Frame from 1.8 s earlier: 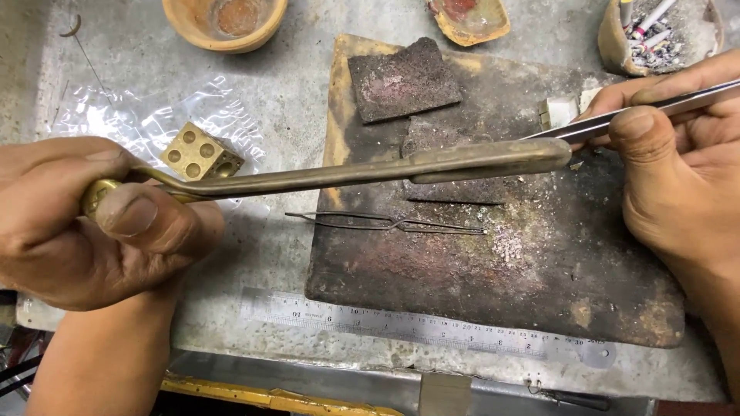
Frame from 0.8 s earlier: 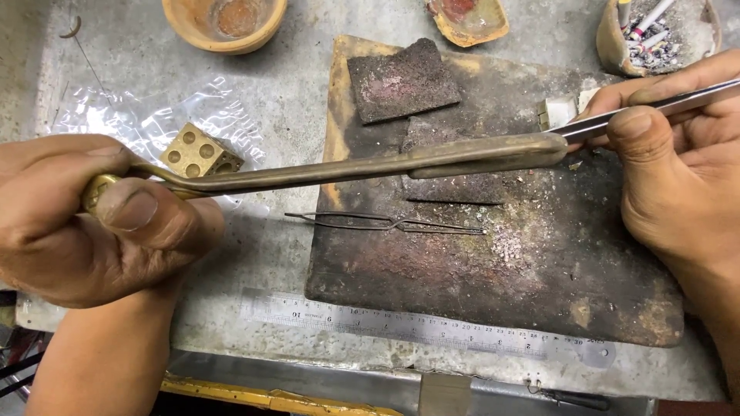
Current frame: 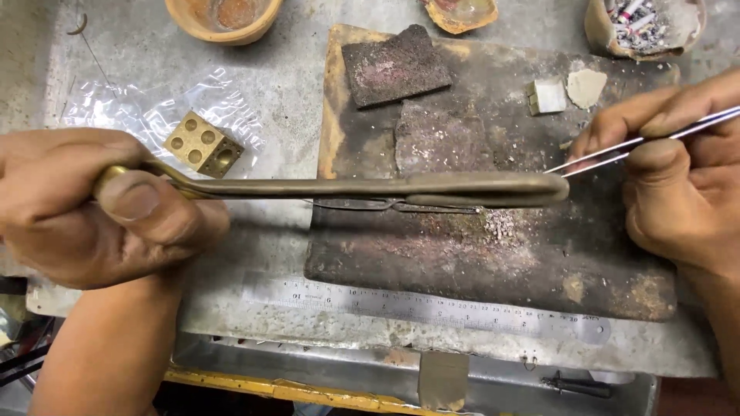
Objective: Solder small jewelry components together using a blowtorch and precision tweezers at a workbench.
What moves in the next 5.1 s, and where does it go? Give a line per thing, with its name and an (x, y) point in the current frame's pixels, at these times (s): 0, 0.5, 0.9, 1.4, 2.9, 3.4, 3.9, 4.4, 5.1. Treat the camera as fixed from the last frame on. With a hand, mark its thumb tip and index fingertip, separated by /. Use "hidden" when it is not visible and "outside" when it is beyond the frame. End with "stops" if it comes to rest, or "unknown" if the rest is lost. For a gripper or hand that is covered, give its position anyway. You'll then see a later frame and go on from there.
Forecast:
brass blowtorch: (324, 188) (337, 198) stops
long steel tweezers: (653, 140) (651, 151) (643, 151) (637, 153) stops
left hand: (155, 160)/(142, 156) (171, 178)/(161, 164) (170, 184)/(153, 169) (179, 182)/(137, 167) (176, 186)/(142, 167) (185, 179)/(148, 171) (180, 188)/(149, 168) (188, 190)/(149, 166) (193, 176)/(148, 167)
right hand: (654, 151)/(664, 125) (646, 161)/(658, 137) (642, 159)/(657, 133) (641, 159)/(653, 133) (638, 160)/(649, 132) stops

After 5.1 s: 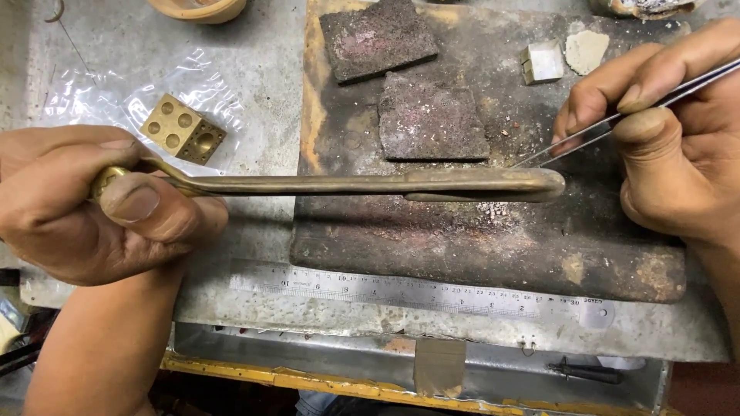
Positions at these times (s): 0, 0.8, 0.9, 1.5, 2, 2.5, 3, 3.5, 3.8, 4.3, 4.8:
brass blowtorch: (324, 184) (323, 168) (324, 174) (324, 179) (324, 180) (324, 178) (325, 176) (324, 178) (312, 150) (328, 184) (328, 184)
long steel tweezers: (636, 113) (643, 109) (642, 109) (640, 109) (640, 110) (639, 108) (638, 107) (639, 105) (640, 71) (615, 76) (613, 79)
left hand: (168, 159)/(119, 150) (142, 148)/(125, 159) (144, 157)/(125, 146) (153, 156)/(124, 155) (156, 154)/(133, 165) (151, 158)/(127, 150) (140, 162)/(116, 144) (153, 155)/(144, 160) (123, 120)/(130, 181) (181, 158)/(138, 161) (152, 158)/(135, 152)
right hand: (639, 124)/(652, 91) (639, 122)/(652, 90) (640, 123)/(653, 88) (636, 122)/(652, 90) (634, 121)/(652, 87) (636, 120)/(651, 86) (635, 120)/(651, 86) (655, 106)/(659, 77) (660, 50)/(657, 39) (602, 80)/(596, 77) (598, 91)/(596, 76)

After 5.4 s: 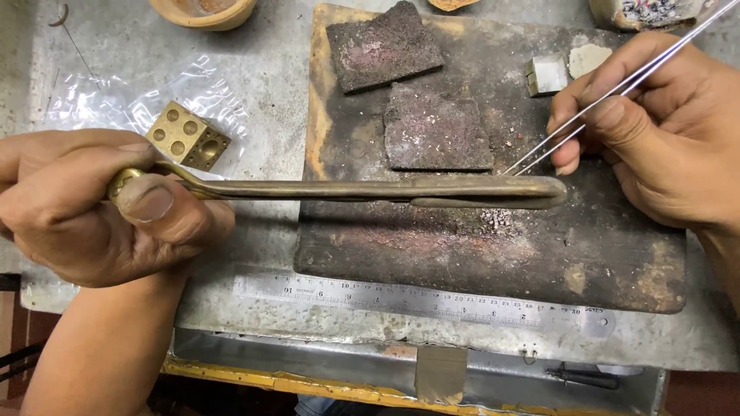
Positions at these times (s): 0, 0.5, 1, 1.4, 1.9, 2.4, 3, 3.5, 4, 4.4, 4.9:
brass blowtorch: (333, 190) (332, 187) (332, 181) (333, 188) (333, 186) hidden hidden outside stops
long steel tweezers: (619, 90) (620, 88) (621, 86) (616, 90) (619, 90) (619, 94) (640, 94) (645, 105) (672, 60) (668, 66) (663, 71)
left hand: (178, 171)/(143, 154) (165, 167)/(145, 151) (154, 166)/(139, 147) (168, 165)/(147, 150) (171, 167)/(142, 150) outside outside (358, 215)/(335, 179) (352, 200)/(333, 193) stops
right hand: (599, 108)/(600, 89) (597, 108)/(599, 89) (599, 108)/(598, 88) (606, 97)/(602, 84) (609, 97)/(604, 84) (629, 89)/(624, 77) (631, 108)/(627, 86) (612, 120)/(624, 103) (661, 50)/(648, 64) (674, 40)/(663, 55) (675, 45)/(679, 45)

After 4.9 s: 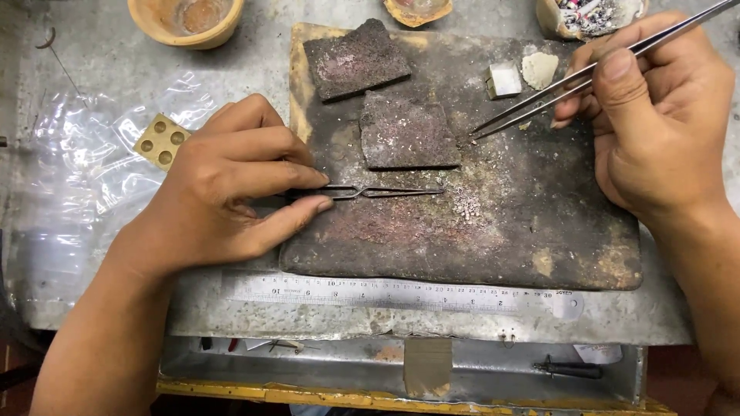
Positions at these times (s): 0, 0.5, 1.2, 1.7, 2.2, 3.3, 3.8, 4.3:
long steel tweezers: (601, 72) (587, 84) (602, 99) (594, 107) (586, 105) (599, 114) (591, 101) (592, 102)
notched dark soldering tile: (356, 62) (356, 62) (356, 62) (356, 62) (356, 54) (352, 47) stops
left hand: (335, 196)/(322, 187) (335, 196)/(321, 186) (346, 216)/(335, 175) (348, 220)/(348, 171) (348, 204)/(354, 148) (336, 185)/(340, 171) stops
right hand: (607, 49)/(613, 50) (589, 73)/(587, 72) (625, 81)/(624, 68) (599, 100)/(605, 85) (587, 106)/(598, 84) (597, 115)/(607, 97) (592, 98)/(605, 85) (595, 94)/(603, 85)

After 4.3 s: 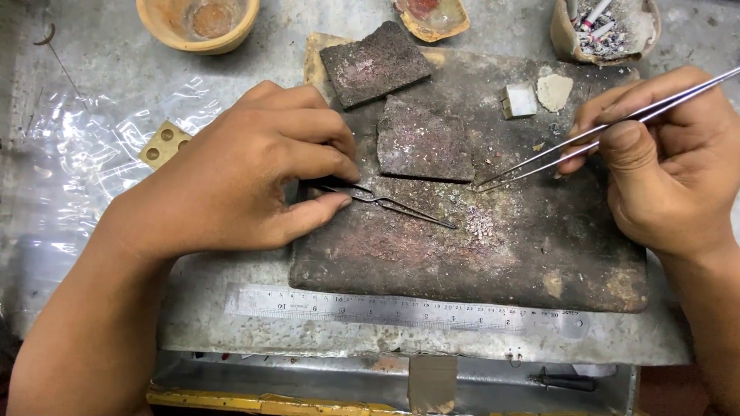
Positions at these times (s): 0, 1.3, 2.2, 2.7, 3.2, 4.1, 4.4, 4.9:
long steel tweezers: (609, 131) (613, 126) (613, 193) (611, 186) (610, 181) (609, 195) stops
left hand: (351, 201)/(355, 191) (355, 202)/(355, 188) (367, 195)/(358, 189) (364, 195)/(357, 189) stops
right hand: (614, 124)/(621, 114) (610, 126)/(617, 113) (612, 198)/(621, 173) (619, 187)/(633, 167) (613, 178)/(629, 157) (602, 200)/(607, 175) (597, 201)/(597, 176) (603, 196)/(606, 173)

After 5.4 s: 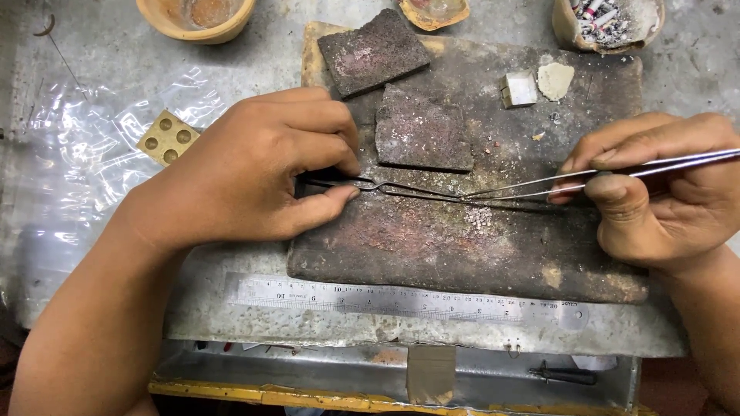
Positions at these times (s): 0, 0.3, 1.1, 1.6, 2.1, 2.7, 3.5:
right hand: (602, 179)/(615, 156) (599, 181)/(614, 159) (603, 190)/(613, 163) (601, 182)/(611, 160) (599, 185)/(601, 163) (598, 186)/(597, 163) (601, 179)/(614, 159)

